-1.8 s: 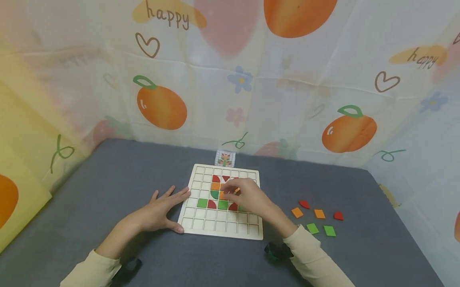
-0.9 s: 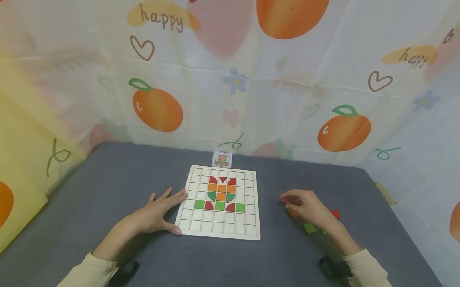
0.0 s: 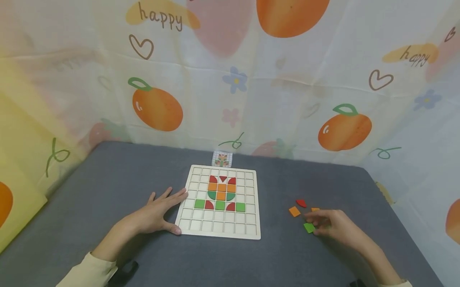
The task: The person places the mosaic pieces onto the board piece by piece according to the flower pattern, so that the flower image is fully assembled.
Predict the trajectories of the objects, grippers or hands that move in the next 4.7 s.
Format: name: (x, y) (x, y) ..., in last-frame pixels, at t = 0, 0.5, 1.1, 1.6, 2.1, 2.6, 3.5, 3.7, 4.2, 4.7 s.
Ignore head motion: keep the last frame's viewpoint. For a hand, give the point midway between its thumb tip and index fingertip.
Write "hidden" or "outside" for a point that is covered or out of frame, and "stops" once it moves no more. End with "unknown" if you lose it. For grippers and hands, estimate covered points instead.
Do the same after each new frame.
green square tile: (309, 228) (306, 227) (294, 224) (279, 215) (260, 212) (248, 208) (221, 212) (218, 215) stops
right hand: (301, 225) (298, 224) (286, 217) (273, 211) (254, 207) (242, 203) (216, 208) (212, 210) stops

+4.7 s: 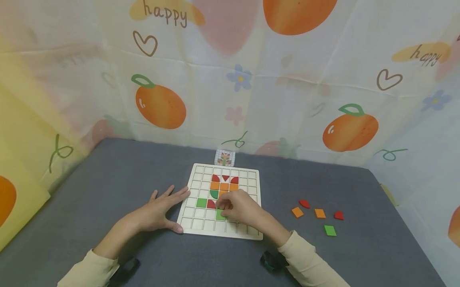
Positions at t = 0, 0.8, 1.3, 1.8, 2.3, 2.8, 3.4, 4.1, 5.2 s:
orange square tile: (298, 212) (298, 212) (298, 212) (298, 212) (297, 212) (294, 211) (273, 208) (254, 210) (231, 215)
right hand: (215, 211) (217, 209) (246, 205) (280, 205) (289, 210) (286, 205) (265, 204) (245, 206) (223, 211)

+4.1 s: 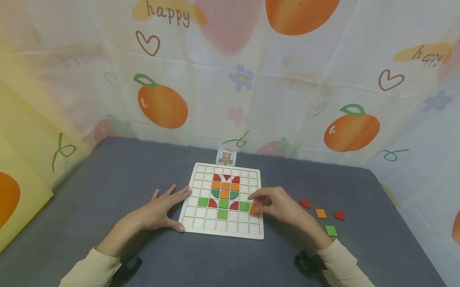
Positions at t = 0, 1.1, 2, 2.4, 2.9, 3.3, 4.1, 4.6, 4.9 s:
orange square tile: (255, 210) (233, 215) stops
right hand: (246, 206) (225, 210) (225, 211) (225, 211) (239, 207) (260, 204) (301, 207) (313, 212) (314, 209)

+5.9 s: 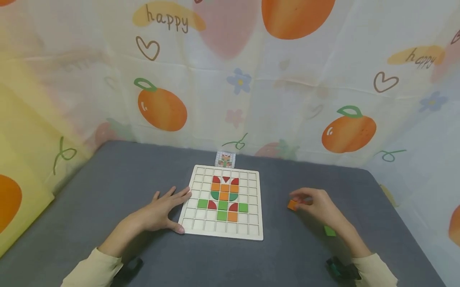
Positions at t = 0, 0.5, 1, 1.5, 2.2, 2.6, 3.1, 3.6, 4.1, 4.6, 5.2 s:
orange square tile: (293, 205) (276, 204) (264, 202) (247, 204) (227, 208) (217, 212) (211, 213) stops
right hand: (286, 201) (271, 200) (257, 198) (241, 199) (220, 205) (211, 208) (205, 209) (205, 211) (203, 213) (223, 207) (264, 199)

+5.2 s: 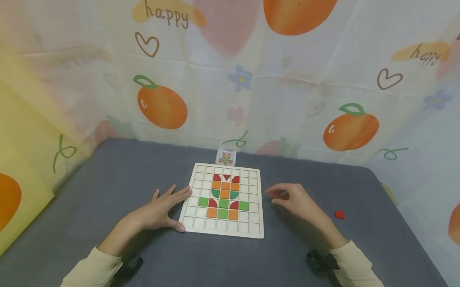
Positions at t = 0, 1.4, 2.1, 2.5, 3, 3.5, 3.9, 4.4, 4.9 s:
red quarter-circle tile: hidden (305, 202) (299, 199) (286, 199) (273, 200) (261, 205) (251, 209) (244, 213) (243, 215)
right hand: (265, 197) (298, 202) (292, 200) (281, 198) (268, 197) (256, 200) (245, 204) (238, 208) (236, 209)

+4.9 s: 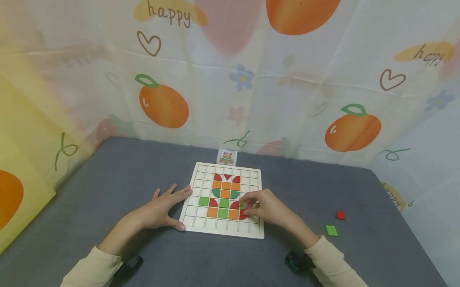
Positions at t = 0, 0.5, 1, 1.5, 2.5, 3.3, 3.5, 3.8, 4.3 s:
right hand: (237, 209) (237, 209) (236, 210) (253, 207) (330, 208) (337, 212) (333, 211) (331, 209) (327, 206)

